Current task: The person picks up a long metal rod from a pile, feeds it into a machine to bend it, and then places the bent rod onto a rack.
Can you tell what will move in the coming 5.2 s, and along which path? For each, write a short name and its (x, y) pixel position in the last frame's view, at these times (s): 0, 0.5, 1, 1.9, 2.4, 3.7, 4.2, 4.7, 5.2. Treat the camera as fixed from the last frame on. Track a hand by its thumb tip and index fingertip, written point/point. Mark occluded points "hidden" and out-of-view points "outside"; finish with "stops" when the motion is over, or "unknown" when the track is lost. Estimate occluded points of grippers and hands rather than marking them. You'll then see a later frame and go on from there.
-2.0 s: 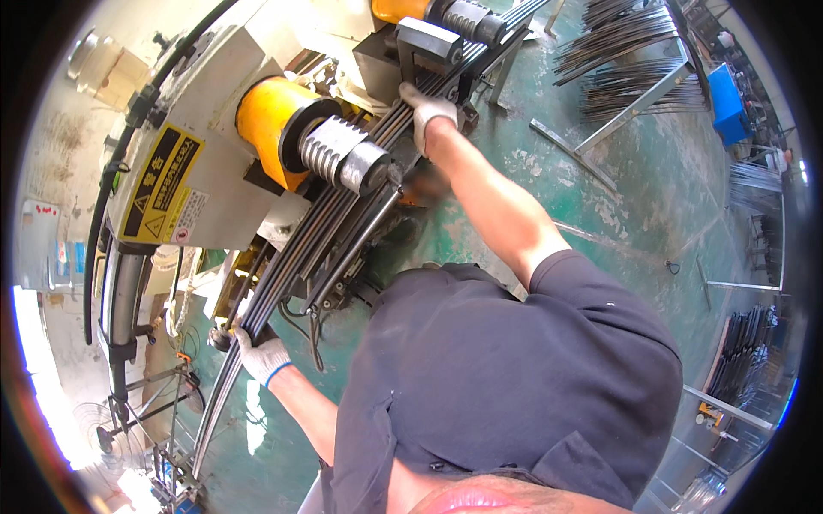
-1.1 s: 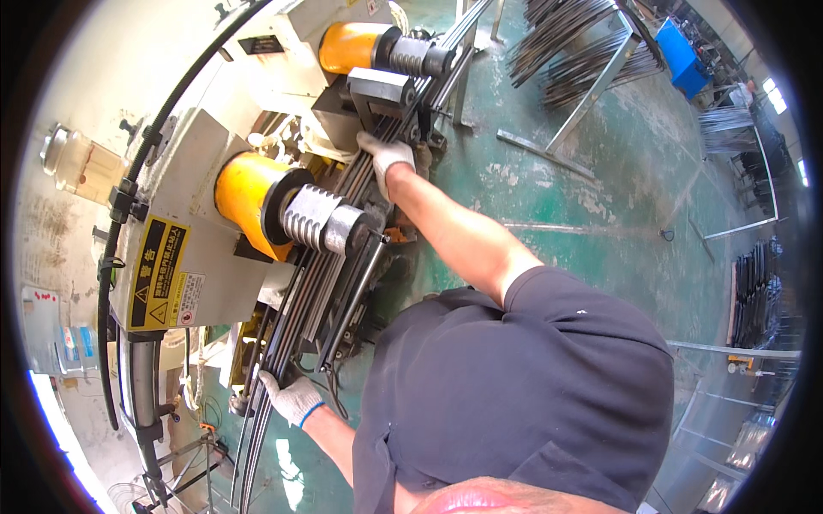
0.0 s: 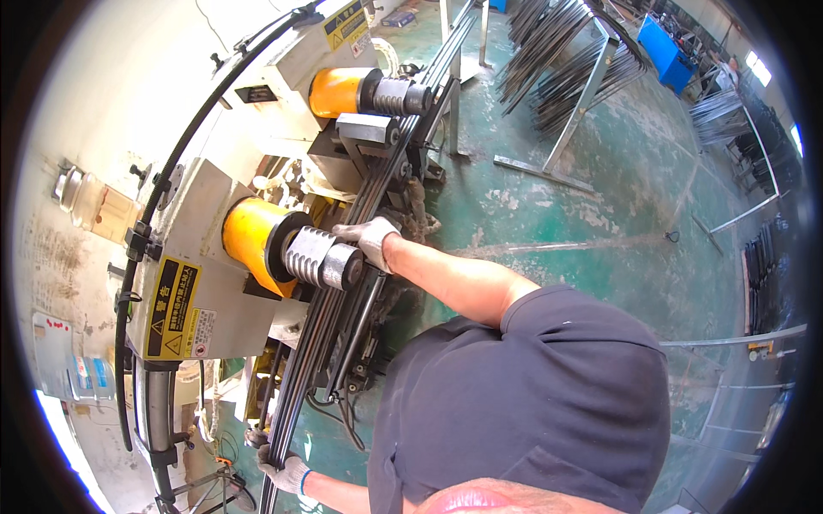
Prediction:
bundle of long dark metal rods: (364, 206) (365, 201) (366, 202) (379, 192) (394, 166) (386, 178) (396, 231) (364, 196) (341, 200)
left hand: (256, 463)/(256, 451) (274, 421)/(275, 407) (272, 423)/(273, 410) (288, 419)/(290, 405) (295, 497)/(293, 480) outside (375, 375)/(378, 367) (364, 377)/(372, 369) (339, 435)/(346, 432)
right hand: (336, 230)/(336, 230) (342, 210)/(355, 208) (345, 218)/(369, 217) (359, 185)/(368, 200) (390, 164)/(387, 180) (482, 245)/(488, 258) (458, 231)/(467, 237) (379, 182)/(371, 188) (352, 156)/(349, 164)

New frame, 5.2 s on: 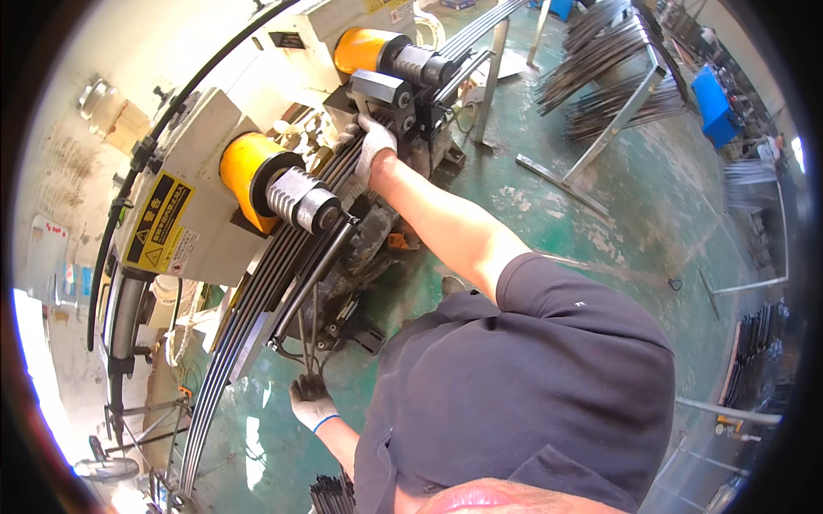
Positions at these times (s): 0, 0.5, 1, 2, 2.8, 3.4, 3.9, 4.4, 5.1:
bundle of long dark metal rods: (347, 157) (348, 161) (347, 167) (345, 166) (348, 165) (353, 166) (351, 180) (363, 156) (437, 121)
left hand: (288, 385)/(296, 384) (188, 392)/(193, 365) (60, 289)/(69, 277) (153, 81)/(155, 67) (143, 47)/(113, 79) (121, 113)/(123, 107) unknown
right hand: (363, 114)/(358, 121) (361, 117)/(358, 123) (356, 118)/(353, 127) (356, 123)/(353, 128) (356, 124)/(352, 128) (359, 133)/(355, 136) (357, 136)/(354, 142) (354, 145)/(350, 150) (399, 164)/(395, 160)

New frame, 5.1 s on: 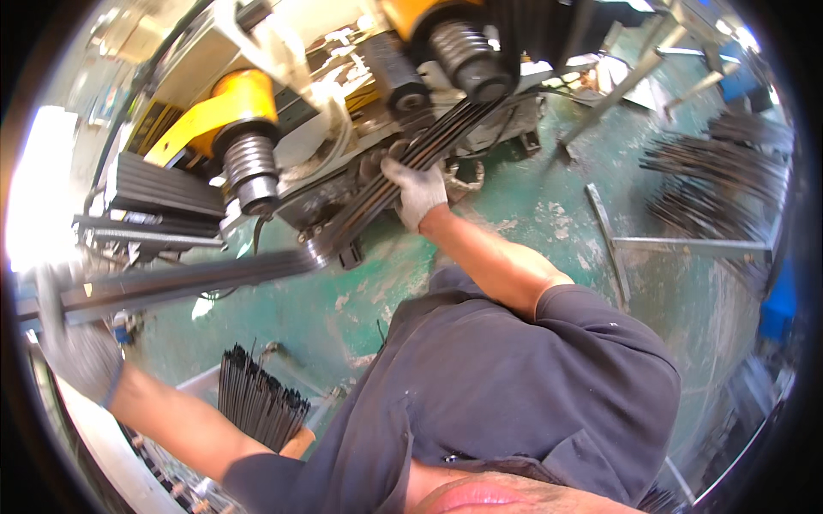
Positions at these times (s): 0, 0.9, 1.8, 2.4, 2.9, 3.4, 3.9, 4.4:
bundle of long dark metal rods: (404, 170) (759, 279) (782, 207) hidden hidden hidden hidden hidden
left hand: (49, 276)/(51, 257) (601, 295)/(606, 287) (599, 318)/(595, 313) (417, 412)/(411, 408) (329, 434)/(328, 430) (309, 441)/(308, 438) (322, 461)/(323, 459) (293, 447)/(293, 445)
right hand: (388, 162)/(392, 152) (759, 269)/(757, 272) (699, 260)/(704, 258) (530, 267)/(530, 257) (346, 305)/(344, 291) (269, 386)/(256, 374) (268, 401)/(250, 387) (263, 397)/(259, 389)

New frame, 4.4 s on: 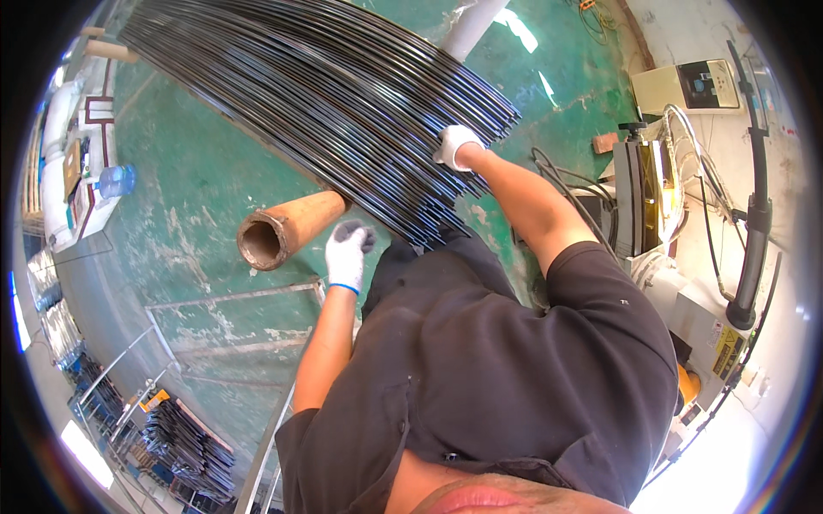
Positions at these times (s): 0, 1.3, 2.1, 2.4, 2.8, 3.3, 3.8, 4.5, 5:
bundle of long dark metal rods: (302, 71) (343, 115) (523, 346) (568, 390) (608, 415) (635, 413) (635, 409) stops
left hand: (361, 230)/(360, 223) (384, 168)/(392, 173) (465, 221)/(469, 233) (608, 292)/(607, 299) (665, 360)/(664, 362) (682, 285)/(681, 291) (687, 263)/(685, 271) (687, 258)/(679, 263) (683, 255)/(683, 259)
right hand: (438, 158)/(446, 148) (491, 267)/(508, 259) (541, 375)/(541, 376) (560, 417)/(561, 419) (596, 414)/(597, 412) (627, 424)/(627, 419) (633, 412)/(623, 405) (633, 403)/(630, 400) (633, 412)/(628, 407)

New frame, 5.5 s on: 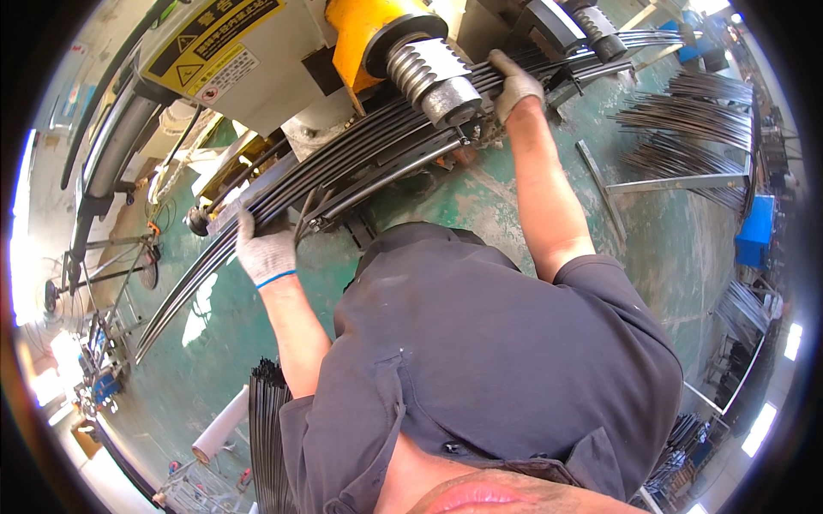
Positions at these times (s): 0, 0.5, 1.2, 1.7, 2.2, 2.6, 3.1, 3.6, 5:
bundle of long dark metal rods: (489, 85) (487, 81) (513, 79) (172, 285) (159, 283) (186, 232) (493, 82) (493, 82) (478, 66)
left hand: (240, 211)/(249, 195) (264, 196)/(273, 185) (215, 285)/(228, 263) (154, 349)/(155, 333) (149, 345)/(151, 335) (153, 355)/(156, 341) (284, 260)/(291, 254) (307, 221)/(313, 220) (234, 249)/(246, 236)
right hand: (496, 52)/(495, 53) (493, 56)/(491, 58) (522, 51)/(517, 59) (509, 229)/(518, 220) (500, 212)/(511, 227) (460, 192)/(467, 198) (494, 162)/(503, 171) (500, 191)/(509, 203) (491, 45)/(482, 41)

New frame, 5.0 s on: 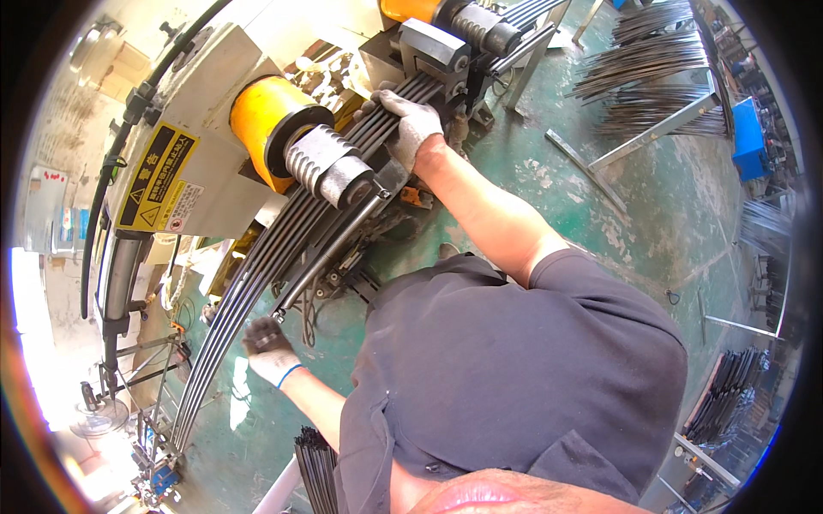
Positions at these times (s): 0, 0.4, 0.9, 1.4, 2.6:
left hand: (242, 341)/(248, 328) (220, 357)/(214, 338) (86, 375)/(87, 356) unknown

